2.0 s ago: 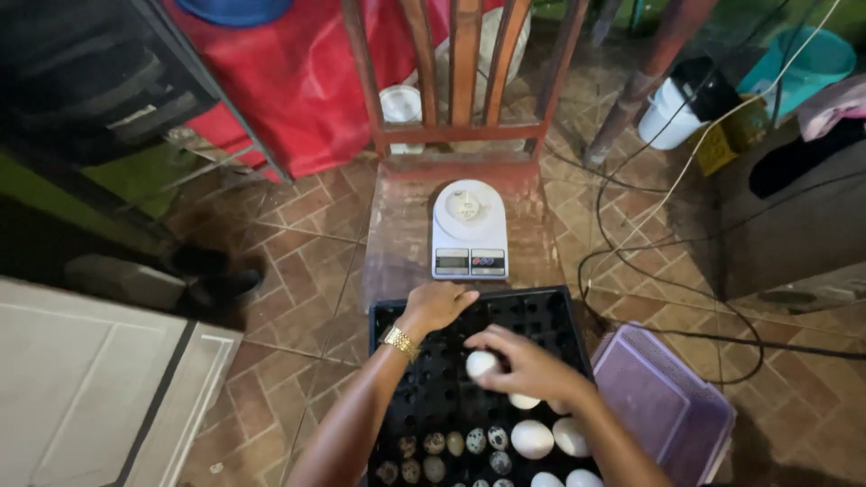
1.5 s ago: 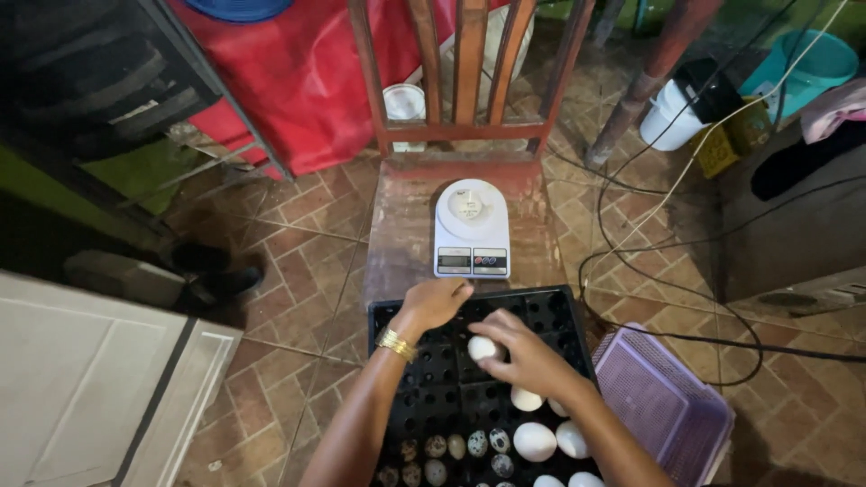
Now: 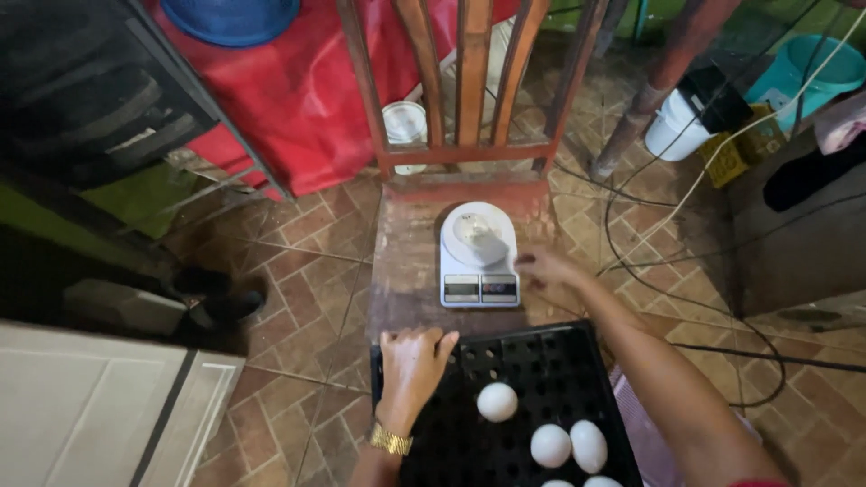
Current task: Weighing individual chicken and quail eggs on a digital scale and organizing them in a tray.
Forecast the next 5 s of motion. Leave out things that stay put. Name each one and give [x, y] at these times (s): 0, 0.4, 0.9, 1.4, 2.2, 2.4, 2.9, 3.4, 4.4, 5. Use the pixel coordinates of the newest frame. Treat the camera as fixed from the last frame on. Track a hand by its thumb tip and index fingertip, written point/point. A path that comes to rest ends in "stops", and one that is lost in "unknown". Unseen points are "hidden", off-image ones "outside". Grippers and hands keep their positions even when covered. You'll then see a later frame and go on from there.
white chicken egg: [497, 402] [497, 402] [497, 402] [497, 402] [497, 402] [497, 402] [489, 415] [486, 418] [488, 418] [499, 217]
black plastic egg tray: [503, 430] [499, 414] [497, 404] [496, 408] [499, 429] [496, 432] [495, 454] [491, 460] [492, 462] [489, 435]
white digital kitchen scale: [479, 256] [479, 257] [464, 240] stops
left hand: [456, 335]/[437, 358] [456, 330]/[434, 360] [456, 330]/[435, 356] [456, 330]/[434, 357] [453, 330]/[433, 357] [451, 331]/[433, 358] [449, 335]/[430, 359] [447, 340]/[429, 358] [392, 402]/[382, 362] [395, 399]/[379, 350]
right hand: [513, 267]/[513, 268] [506, 279]/[515, 287] [496, 257]/[502, 265] [539, 256]/[539, 268] [513, 301]/[502, 300] [483, 393]/[472, 372] [485, 426]/[479, 405] [484, 438]/[479, 412] [493, 440]/[471, 404] [499, 221]/[493, 207]

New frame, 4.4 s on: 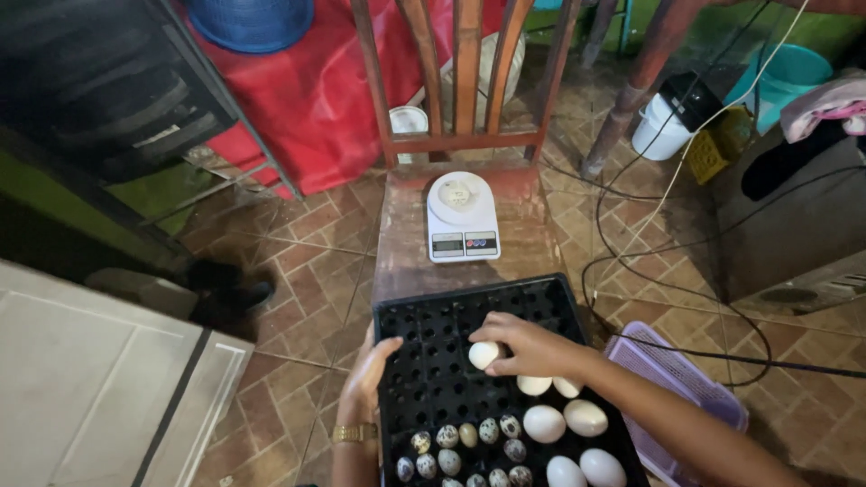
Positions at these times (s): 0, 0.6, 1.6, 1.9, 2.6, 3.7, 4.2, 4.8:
white chicken egg: [484, 354] [493, 188] [465, 179] [463, 183] [458, 192] stops
black plastic egg tray: [489, 392] [486, 372] [478, 349] stops
right hand: [489, 370]/[469, 341] [493, 190]/[487, 179] [461, 185]/[463, 170] [463, 190]/[462, 173] [458, 199]/[456, 180] [459, 202]/[458, 185] stops

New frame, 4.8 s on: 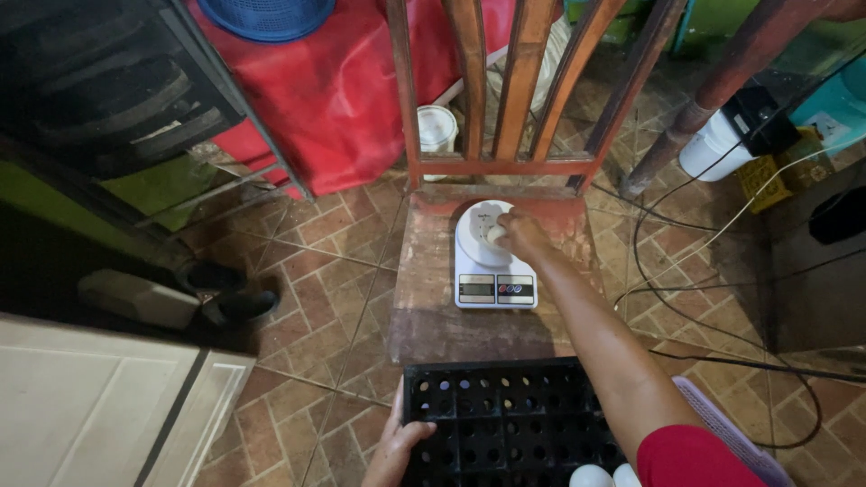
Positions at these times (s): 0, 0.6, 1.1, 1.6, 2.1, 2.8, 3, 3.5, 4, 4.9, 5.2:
black plastic egg tray: [520, 452] [520, 451] [521, 452] [531, 459] outside outside outside outside outside outside outside
left hand: [428, 426]/[413, 371] [428, 424]/[414, 368] [428, 424]/[414, 369] [429, 429]/[417, 371] [439, 441]/[423, 377] [444, 454]/[430, 389] stops
right hand: [499, 240]/[497, 227] [500, 240]/[496, 225] [501, 241]/[499, 223] [515, 251]/[514, 236] [560, 324]/[554, 319] [563, 342]/[566, 348] [566, 345]/[570, 353] [567, 346]/[568, 351] [574, 349]/[570, 357] [566, 347]/[554, 344] [554, 342]/[544, 335]

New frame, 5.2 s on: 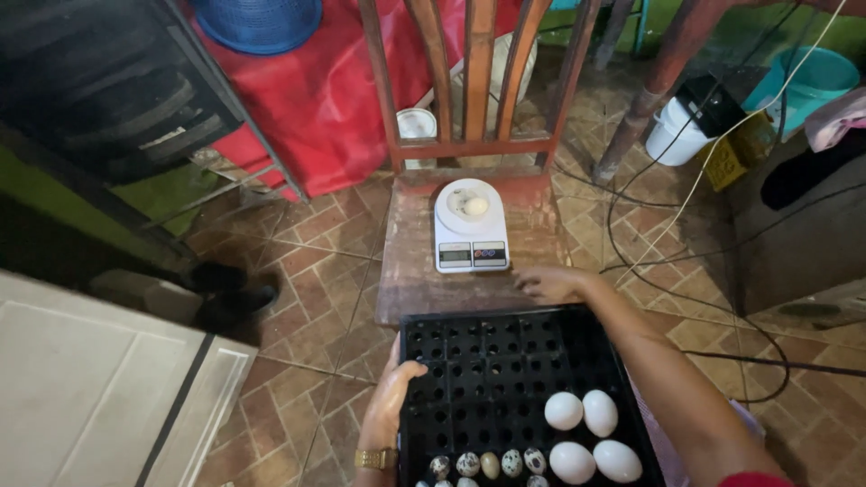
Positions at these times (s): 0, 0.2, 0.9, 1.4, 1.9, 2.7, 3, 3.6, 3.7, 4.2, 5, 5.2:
white chicken egg: [475, 207] [475, 207] [475, 207] [475, 207] [475, 207] [475, 207] [475, 207] [475, 207] [475, 207] [475, 205] [485, 178] [498, 179]
black plastic egg tray: [514, 415] [513, 411] [515, 409] [513, 410] [514, 410] [512, 411] [512, 410] [510, 406] [511, 399] [507, 377] [513, 386] [513, 389]
right hand: [523, 294]/[515, 291] [520, 286]/[519, 284] [512, 284]/[491, 258] [512, 284]/[501, 271] [515, 282]/[490, 255] [506, 262]/[507, 261] [508, 263]/[505, 266] [499, 228]/[502, 229] [495, 212]/[491, 206] [479, 210]/[475, 196] [484, 184]/[487, 171] [496, 182]/[494, 168]

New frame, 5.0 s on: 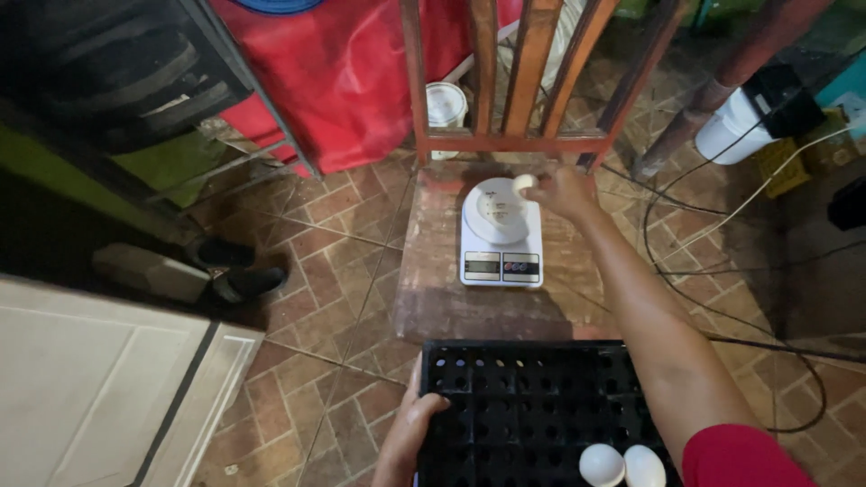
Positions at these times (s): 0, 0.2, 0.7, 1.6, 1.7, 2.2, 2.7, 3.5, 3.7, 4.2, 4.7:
white chicken egg: [525, 185] [540, 188] [554, 199] [506, 214] stops
black plastic egg tray: [544, 444] [543, 448] [543, 452] [538, 437] [538, 437] [537, 440] [541, 457] [551, 482] [553, 483] [556, 486] [554, 473]
left hand: [443, 403]/[433, 345] [442, 404]/[432, 344] [442, 405]/[435, 345] [443, 402]/[433, 343] [443, 402]/[432, 343] [441, 402]/[431, 343] [442, 404]/[437, 346] [446, 422]/[434, 358] [446, 422]/[436, 359] [448, 427]/[441, 362] [449, 417]/[440, 356]
right hand: [522, 192]/[527, 175] [537, 190]/[536, 172] [552, 197]/[557, 191] [501, 216]/[512, 208] [500, 217]/[513, 209] [499, 217]/[514, 203] [514, 242]/[521, 227] outside outside outside outside

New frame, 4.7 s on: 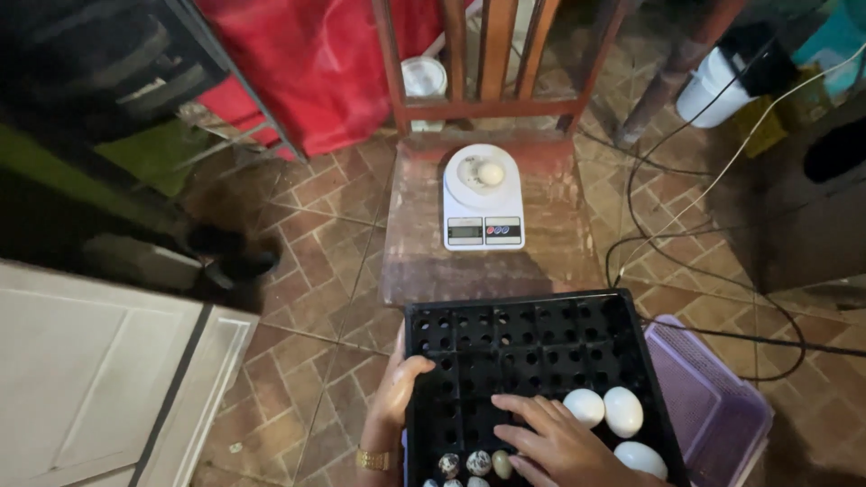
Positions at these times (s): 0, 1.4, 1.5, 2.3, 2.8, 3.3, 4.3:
black plastic egg tray: [530, 409] [534, 396] [534, 397] [536, 401] [524, 394] [517, 382] [517, 378]
right hand: [510, 455]/[498, 434] [512, 441]/[500, 425] [512, 442]/[500, 425] [518, 388]/[502, 364] [502, 175]/[496, 166] [486, 183]/[488, 162] [477, 183]/[487, 159]

